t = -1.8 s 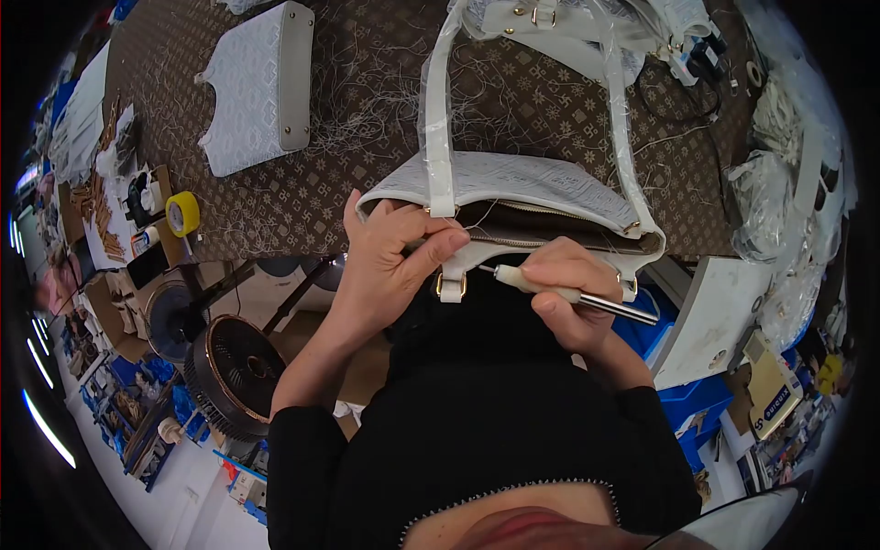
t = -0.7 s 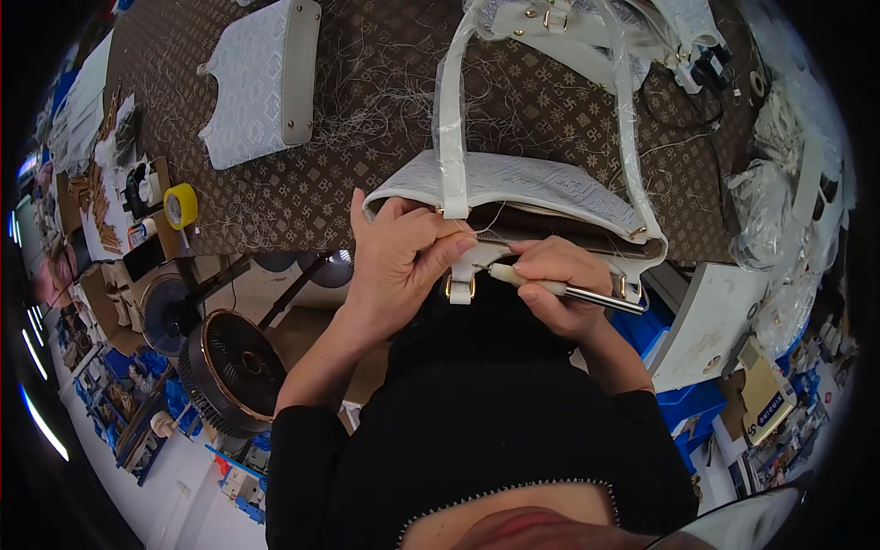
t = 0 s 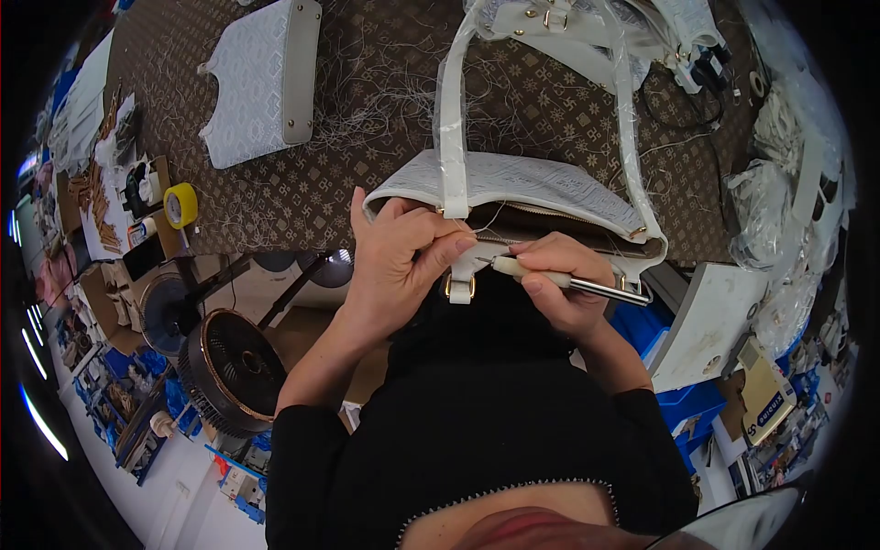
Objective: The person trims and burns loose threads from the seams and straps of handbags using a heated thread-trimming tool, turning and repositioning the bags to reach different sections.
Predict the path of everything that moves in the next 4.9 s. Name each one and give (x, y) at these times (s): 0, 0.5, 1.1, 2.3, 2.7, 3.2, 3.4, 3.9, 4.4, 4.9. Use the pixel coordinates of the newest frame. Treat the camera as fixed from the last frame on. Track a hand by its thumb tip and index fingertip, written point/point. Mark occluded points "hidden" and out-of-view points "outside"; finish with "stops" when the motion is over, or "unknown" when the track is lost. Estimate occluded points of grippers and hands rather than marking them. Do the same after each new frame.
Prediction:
white patterned handbag: (516, 206) (515, 204) (515, 206) (547, 216) (558, 207) (565, 208) stops
pen-shaped thread burner: (567, 280) (553, 265) (553, 266) (719, 272) (697, 264) (698, 275) (697, 285) (692, 287) stops
left hand: (469, 247)/(464, 237) (463, 245)/(456, 241) (463, 246)/(456, 239) (581, 345)/(588, 312) (630, 263)/(612, 257) (632, 257)/(625, 263) (623, 261)/(620, 262) (625, 263)/(624, 254) stops
right hand: (517, 279)/(518, 262) (504, 269)/(500, 252) (501, 273)/(498, 253) (725, 262)/(718, 233) (698, 248)/(691, 225) (699, 264)/(690, 242) (690, 288)/(672, 273) (670, 292)/(660, 280) stops

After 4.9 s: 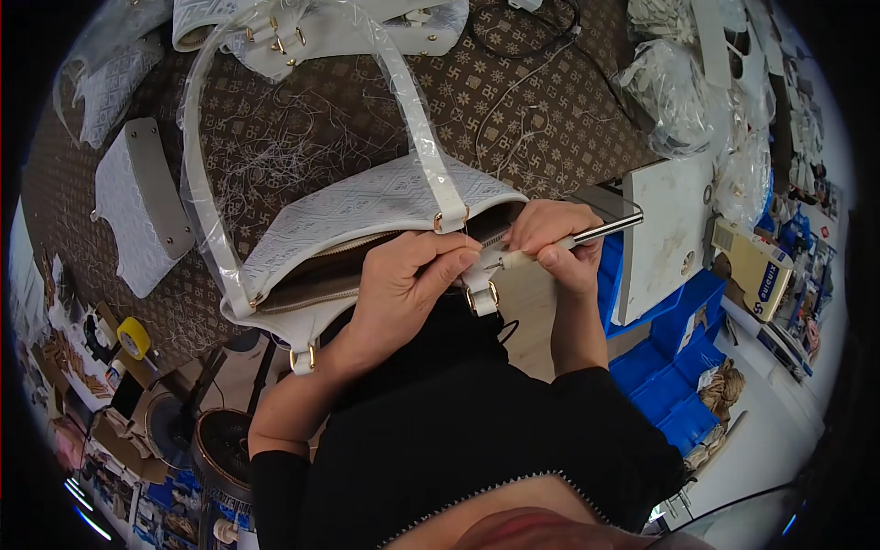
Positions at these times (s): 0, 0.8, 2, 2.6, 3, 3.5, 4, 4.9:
white patterned handbag: (369, 227) (365, 227) (361, 245) (366, 234) (362, 231) (357, 234) stops
pen-shaped thread burner: (569, 241) (556, 240) (570, 223) (565, 228) (557, 224) stops
left hand: (468, 258)/(469, 246) (466, 259)/(470, 246) (440, 335)/(441, 320) (490, 292)/(501, 290) stops
right hand: (535, 259)/(525, 250) (514, 263)/(506, 256) (552, 228)/(532, 223) (534, 245)/(520, 239) (523, 250)/(512, 240) stops

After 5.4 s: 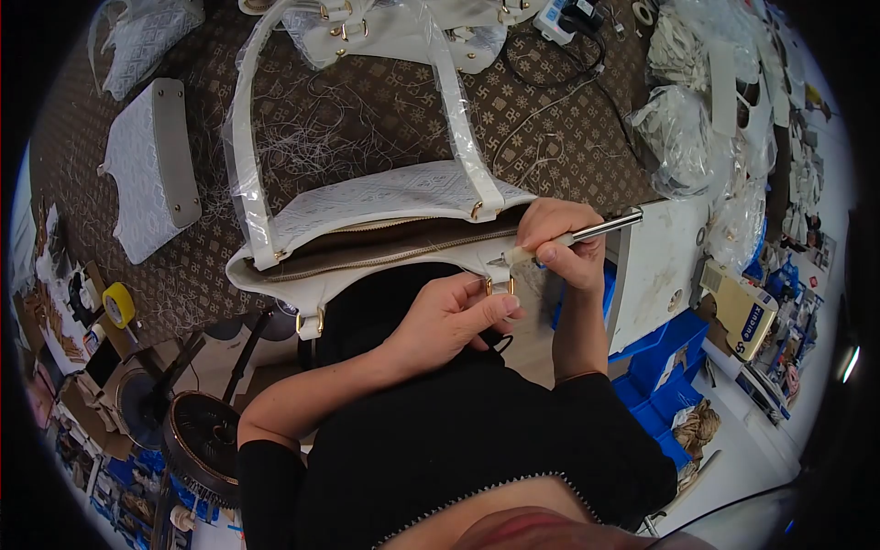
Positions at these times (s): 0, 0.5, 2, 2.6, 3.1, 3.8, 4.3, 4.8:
white patterned handbag: (386, 225) (387, 226) (395, 229) (396, 262) (402, 263) (391, 271) (364, 237) (319, 208)
pen-shaped thread burner: (571, 238) hidden (596, 192) (598, 183) (600, 183) (604, 209) (574, 151) (600, 181)
left hand: (510, 297)/(513, 300) (511, 297)/(514, 299) (325, 296)/(334, 290) (227, 198)/(271, 154) (222, 198)/(214, 149) (447, 254)/(473, 180) (380, 183)/(367, 180) (221, 229)/(228, 212)

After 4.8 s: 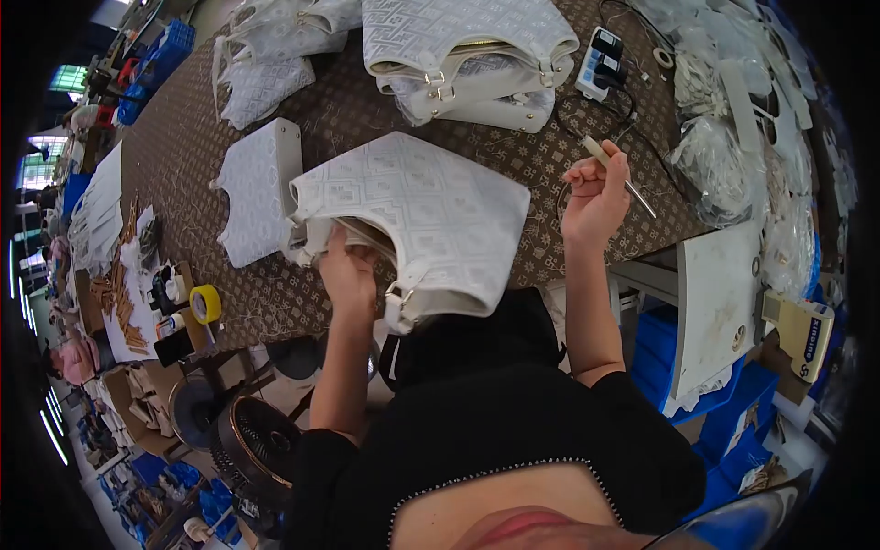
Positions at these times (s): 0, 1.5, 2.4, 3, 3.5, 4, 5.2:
white patterned handbag: (419, 223) (477, 238) stops
pen-shaped thread burner: (619, 176) (586, 242) (586, 241) (585, 240) (586, 240) (585, 240) (586, 259)
left hand: (340, 226)/(345, 218) (513, 291)/(492, 290) (494, 284)/(511, 283) (491, 302)/(490, 300) (501, 295)/(506, 292) (496, 282)/(498, 279) (484, 275)/(495, 270)
right hand: (624, 159)/(602, 143) (577, 230)/(558, 225) (578, 228)/(559, 223) (578, 229)/(560, 223) (578, 229)/(560, 223) (576, 229)/(557, 226) (585, 250)/(565, 253)

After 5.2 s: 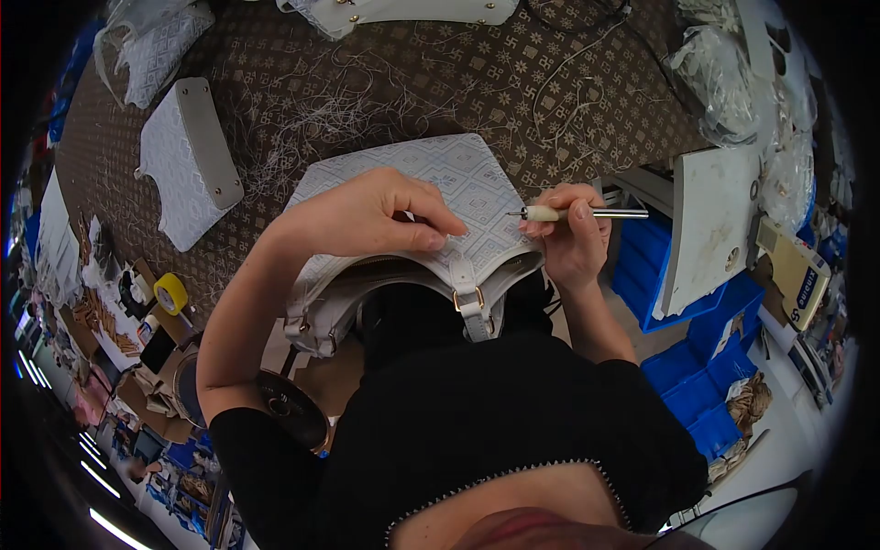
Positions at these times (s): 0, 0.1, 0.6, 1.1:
left hand: (441, 249)/(456, 233) (440, 257)/(458, 238) (443, 271)/(438, 255) (447, 266)/(447, 259)

